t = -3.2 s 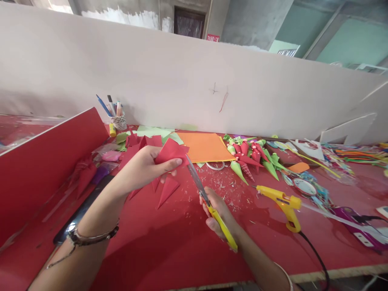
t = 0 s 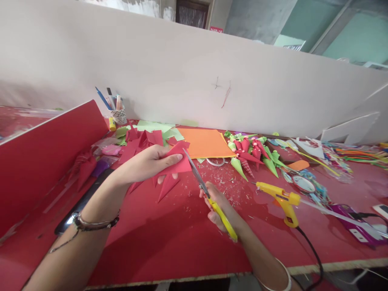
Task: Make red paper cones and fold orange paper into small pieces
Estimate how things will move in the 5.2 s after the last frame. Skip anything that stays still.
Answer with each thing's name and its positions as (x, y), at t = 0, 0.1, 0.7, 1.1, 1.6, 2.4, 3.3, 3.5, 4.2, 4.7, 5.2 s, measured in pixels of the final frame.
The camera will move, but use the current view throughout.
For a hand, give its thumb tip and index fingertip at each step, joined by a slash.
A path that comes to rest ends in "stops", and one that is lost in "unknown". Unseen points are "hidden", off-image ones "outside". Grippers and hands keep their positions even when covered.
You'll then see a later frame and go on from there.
yellow-handled scissors: (210, 200) (210, 199) (212, 200) (210, 198) (211, 197) (210, 178) stops
red paper cone: (178, 160) (180, 163) (181, 163) (184, 171) (184, 170) (161, 174) (158, 190) (158, 189) (157, 187) (158, 190) (160, 195)
left hand: (183, 158)/(175, 178) (185, 161)/(176, 180) (187, 161)/(177, 181) (190, 167)/(171, 183) (191, 168)/(173, 182) (171, 188)/(170, 186) (166, 207)/(165, 199) (167, 206)/(164, 199) (168, 200)/(163, 193) (168, 198)/(170, 181) (171, 214)/(172, 208)
right hand: (205, 215)/(202, 199) (204, 213)/(202, 199) (210, 208)/(206, 204) (203, 211)/(204, 199) (204, 203)/(207, 202) (210, 180)/(217, 179) (185, 181)/(182, 183) (186, 176)/(182, 179) (158, 142)/(150, 132) (165, 195)/(149, 184) (173, 201)/(158, 190)

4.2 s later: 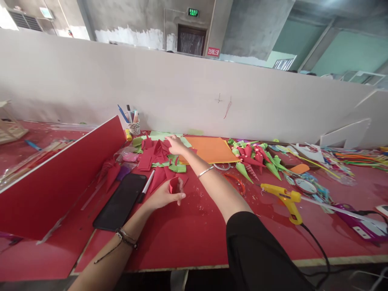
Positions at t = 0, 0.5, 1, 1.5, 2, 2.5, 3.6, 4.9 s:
red paper cone: (174, 187) (178, 189) (183, 193) (185, 194) (191, 203) (200, 193) (204, 186) (191, 181)
left hand: (187, 195)/(181, 191) (186, 195)/(187, 181) (192, 205)/(190, 203) (190, 207)/(196, 196) (196, 220)/(198, 196) (192, 202)/(187, 205) (183, 183)/(178, 196) (178, 183)/(171, 191)
right hand: (172, 149)/(165, 140) (186, 190)/(173, 181) (190, 197)/(179, 186) (193, 197)/(184, 190) (187, 218)/(184, 207) (191, 199)/(191, 174) (197, 188)/(194, 173) (224, 150)/(228, 149)

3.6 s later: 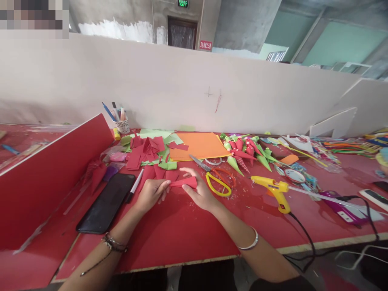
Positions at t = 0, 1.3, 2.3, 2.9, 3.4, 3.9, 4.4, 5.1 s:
red paper cone: (186, 183) (172, 180) stops
orange paper sheet: (198, 145) (198, 145) (194, 142) (194, 144) (194, 145) (200, 127) (196, 128) (186, 91)
left hand: (170, 181)/(167, 194) (167, 181)/(161, 190) (167, 180)/(160, 190) (166, 180)/(159, 189) (166, 179)/(161, 189) (160, 176)/(156, 184) stops
right hand: (184, 185)/(181, 170) (216, 145)/(220, 143) (214, 139)/(212, 139) unknown

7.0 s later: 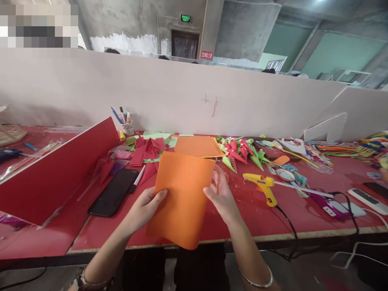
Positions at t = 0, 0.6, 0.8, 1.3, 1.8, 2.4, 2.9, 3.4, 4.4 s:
orange paper sheet: (182, 198) (188, 193) (188, 194) (190, 193) (190, 194) (176, 207) (182, 203) (183, 204) (176, 203)
right hand: (203, 187)/(210, 165) (199, 185)/(200, 175) (200, 186)/(200, 176) (202, 184)/(202, 177) (201, 183)/(202, 177) (205, 173)/(209, 157) (202, 167)/(210, 180) (206, 175)/(210, 187) (179, 252)/(174, 221)

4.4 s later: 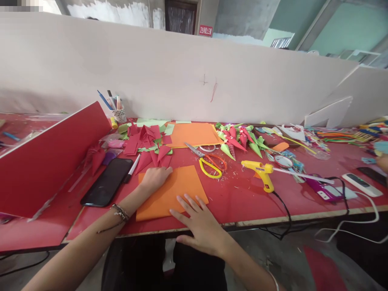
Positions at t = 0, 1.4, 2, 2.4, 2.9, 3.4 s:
orange paper sheet: (172, 192) (171, 193) (171, 194) (169, 187) (171, 197) (194, 200)
left hand: (166, 173)/(168, 174) (144, 221)/(159, 204) (140, 222)/(158, 204) (167, 210)/(172, 198) (170, 175)/(166, 180) (138, 169)/(139, 165)
right hand: (176, 240)/(170, 210) (183, 227)/(179, 214) (203, 208)/(197, 196) (192, 195)/(192, 199) (195, 177)/(197, 182) (220, 175)/(220, 179)

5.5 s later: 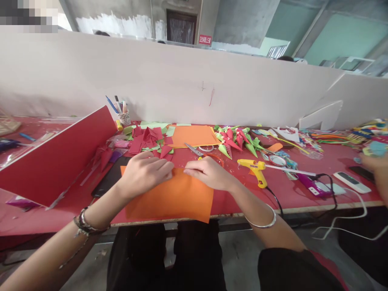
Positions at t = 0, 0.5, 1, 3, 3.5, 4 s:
orange paper sheet: (170, 195) (194, 176) (179, 170) (184, 195) stops
left hand: (169, 166)/(165, 172) (153, 173)/(161, 166) (168, 164)/(169, 159) (142, 177)/(140, 174) (174, 176)/(179, 169) (177, 174)/(180, 166)
right hand: (185, 172)/(195, 180) (214, 158)/(223, 167) (192, 171)/(197, 164) (212, 158)/(218, 165) (213, 170)/(214, 165) (212, 179)/(212, 172)

